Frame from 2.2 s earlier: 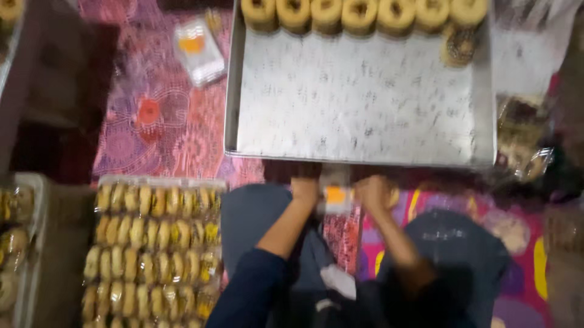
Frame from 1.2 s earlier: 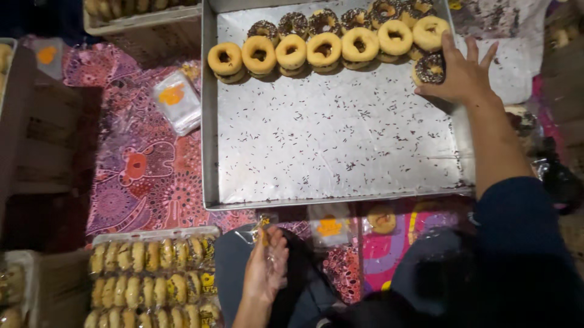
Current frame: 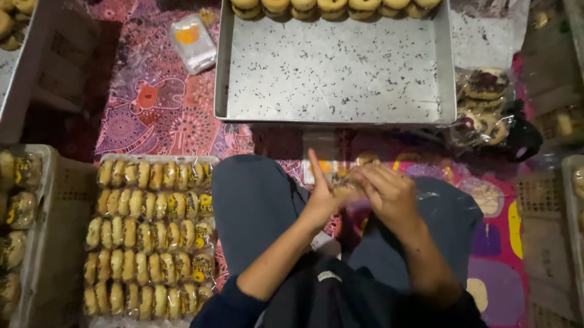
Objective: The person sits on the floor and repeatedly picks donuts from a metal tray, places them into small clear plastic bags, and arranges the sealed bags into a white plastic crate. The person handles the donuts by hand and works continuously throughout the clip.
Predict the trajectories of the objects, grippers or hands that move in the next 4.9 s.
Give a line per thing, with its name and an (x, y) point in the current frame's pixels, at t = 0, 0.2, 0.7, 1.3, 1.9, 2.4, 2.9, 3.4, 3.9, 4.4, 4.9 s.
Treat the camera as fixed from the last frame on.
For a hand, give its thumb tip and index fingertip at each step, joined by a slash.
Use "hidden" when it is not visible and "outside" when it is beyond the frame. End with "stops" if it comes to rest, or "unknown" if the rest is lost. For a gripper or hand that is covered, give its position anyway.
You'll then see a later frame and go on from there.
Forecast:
chocolate sprinkle donut: (347, 185) (356, 201) (309, 201) (261, 202) (372, 159) stops
golden donut with sprinkles: (245, 3) (245, 3) (245, 3) (245, 3) (245, 3) (245, 3) outside (322, 152) (337, 167) (328, 199) (320, 231)
clear plastic bag with yellow logo: (343, 180) (354, 193) (305, 199) (261, 203) hidden hidden hidden hidden hidden hidden hidden
clear plastic bag with yellow logo: hidden hidden hidden hidden (324, 170) (307, 165) (219, 142) (307, 126) (336, 157) (327, 190) (319, 221)
left hand: (342, 170)/(345, 161) (344, 186)/(354, 182) (356, 241)/(365, 235) (252, 217)/(249, 215) (316, 170)/(307, 140) (298, 157)/(286, 151) (203, 136)/(222, 131) (299, 115)/(306, 106) (327, 162)/(323, 150) (344, 223)/(354, 218) (300, 197)/(307, 197)
right hand: (362, 180)/(364, 167) (372, 193)/(368, 178) (372, 228)/(369, 217) (282, 203)/(284, 203) (344, 157)/(350, 156) (313, 160)/(311, 153) outside (328, 155)/(324, 140) (354, 171)/(352, 161) (373, 220)/(371, 199) (332, 198)/(326, 198)

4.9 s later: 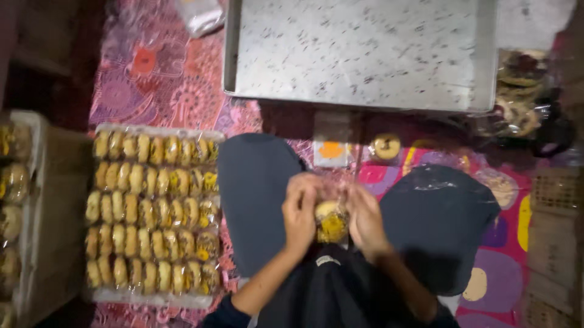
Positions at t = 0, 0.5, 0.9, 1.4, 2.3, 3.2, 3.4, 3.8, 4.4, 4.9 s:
golden donut with sprinkles: (331, 221) (298, 192) (379, 145) (389, 144) (389, 144) (389, 144) (389, 144) (389, 144) (389, 144) (389, 149)
golden donut with sprinkles: outside outside outside outside (326, 127) (367, 208) (365, 220) (361, 246) (282, 180) (376, 148)
clear plastic bag with yellow logo: (331, 211) (296, 194) hidden hidden hidden hidden hidden hidden hidden hidden
clear plastic bag with yellow logo: hidden hidden (332, 143) (324, 136) (284, 84) (364, 194) (361, 208) (356, 240) (281, 183) hidden
left hand: (313, 185)/(321, 185) (284, 206)/(284, 199) (320, 142)/(314, 127) (315, 129)/(294, 113) (267, 80)/(289, 79) (354, 176)/(367, 175) (363, 211)/(368, 210) (363, 209)/(378, 200) (278, 193)/(275, 189) (367, 156)/(363, 140)
right hand: (347, 187)/(340, 187) (307, 188)/(310, 179) (372, 129)/(380, 126) (324, 131)/(322, 132) (332, 120)/(329, 110) (388, 189)/(384, 172) (396, 204)/(391, 184) (354, 238)/(349, 227) (302, 178)/(302, 176) (395, 149)/(382, 147)

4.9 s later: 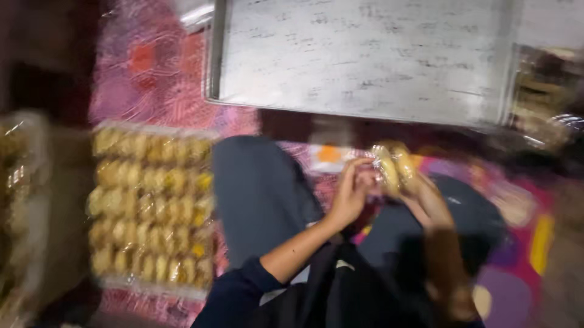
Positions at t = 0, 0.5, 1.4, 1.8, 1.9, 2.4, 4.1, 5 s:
chocolate sprinkle donut: hidden (383, 169) (394, 162) (287, 208) (256, 216) (138, 156) (148, 153) (148, 153)
golden donut with sprinkles: (401, 168) (200, 179) hidden hidden hidden hidden hidden hidden
golden donut with sprinkles: (385, 171) (194, 187) (110, 148) stops
chocolate sprinkle donut: outside outside outside outside outside outside outside (352, 144)
clear plastic bag with yellow logo: hidden hidden hidden hidden hidden hidden (225, 137) (332, 138)
left hand: (374, 181)/(370, 162) (190, 184)/(183, 172) (128, 151)/(125, 156) (260, 206)/(279, 196) (256, 211)/(258, 189) (140, 154)/(142, 158) (207, 127)/(226, 120) (334, 141)/(341, 129)
right hand: (407, 170)/(394, 165) (320, 218)/(307, 219) (392, 163)/(401, 157) (307, 216)/(305, 204) (279, 236)/(268, 228) (329, 227)/(331, 204) (271, 22)/outside (345, 171)/(409, 119)

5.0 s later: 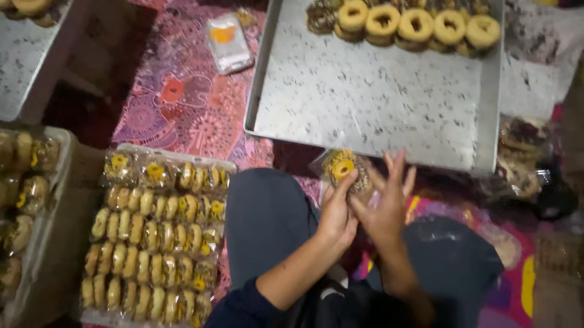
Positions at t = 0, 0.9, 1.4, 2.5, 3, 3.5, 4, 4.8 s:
chocolate sprinkle donut: (352, 178) (404, 282) hidden (382, 199) stops
golden donut with sprinkles: (352, 15) (352, 15) (352, 15) (352, 15) (352, 15) (341, 18) (336, 168) (385, 248)
clear plastic bag with yellow logo: (341, 169) (405, 270) hidden hidden hidden hidden hidden hidden
clear plastic bag with yellow logo: hidden hidden hidden (335, 192) (334, 198) (243, 166) (282, 128) (386, 241)
left hand: (343, 171)/(346, 163) (393, 264)/(401, 253) (383, 308)/(398, 297) (330, 197)/(323, 183) (325, 199)/(321, 171) (232, 160)/(248, 155) (271, 130)/(290, 126) (362, 228)/(360, 211)
right hand: (351, 197)/(407, 154) (427, 276)/(428, 257) (414, 268)/(408, 244) (377, 195)/(391, 192) (324, 180)/(329, 177) (329, 38)/(341, 31) (354, 151)/(338, 139) (400, 239)/(397, 229)

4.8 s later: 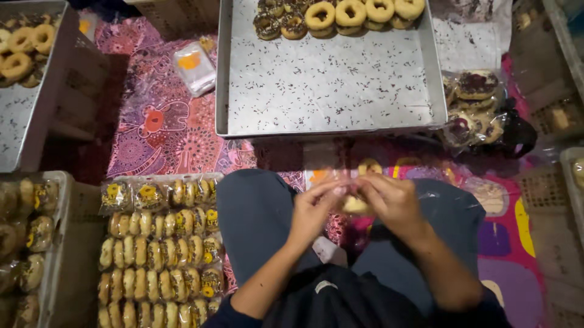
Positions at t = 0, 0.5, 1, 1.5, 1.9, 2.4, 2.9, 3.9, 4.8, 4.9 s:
golden donut with sprinkles: (354, 201) (373, 241) (295, 223) (308, 205) (369, 173) stops
golden donut with sprinkles: (320, 15) (320, 15) (320, 15) (320, 15) (320, 15) (320, 15) (334, 10) (324, 191) (334, 237) (344, 250)
clear plastic bag with yellow logo: (353, 194) (371, 241) (294, 218) (307, 207) hidden hidden hidden hidden hidden hidden
clear plastic bag with yellow logo: hidden hidden hidden hidden (323, 187) (302, 169) (252, 157) (309, 172) (330, 234) (340, 251)
left hand: (333, 188)/(330, 175) (345, 228)/(355, 227) (270, 211)/(276, 212) (286, 228)/(284, 214) (317, 187)/(311, 156) (296, 160)/(289, 155) (237, 154)/(257, 150) (287, 166)/(301, 154) (326, 219)/(337, 221) (329, 233)/(336, 233)
right hand: (361, 186)/(357, 177) (391, 196)/(382, 173) (313, 203)/(307, 203) (326, 207)/(325, 201) (339, 179)/(344, 171) (305, 173)/(303, 160) (334, 15)/(331, 12) (341, 185)/(329, 178) (347, 224)/(338, 211) (356, 222)/(351, 214)

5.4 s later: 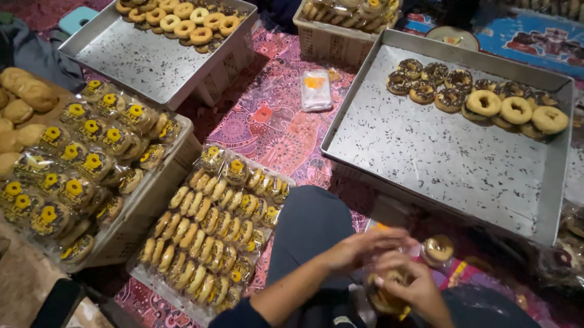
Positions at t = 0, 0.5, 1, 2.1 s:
golden donut with sprinkles: (391, 290) (323, 230) (318, 239) (327, 241)
clear plastic bag with yellow logo: (389, 281) (323, 231) (319, 239) (328, 241)
left hand: (387, 257)/(406, 258) (313, 237)/(310, 237) (305, 248)/(303, 242) (314, 256)/(311, 249)
right hand: (378, 287)/(376, 272) (348, 238)/(346, 234) (338, 244)/(336, 247) (340, 242)/(340, 235)

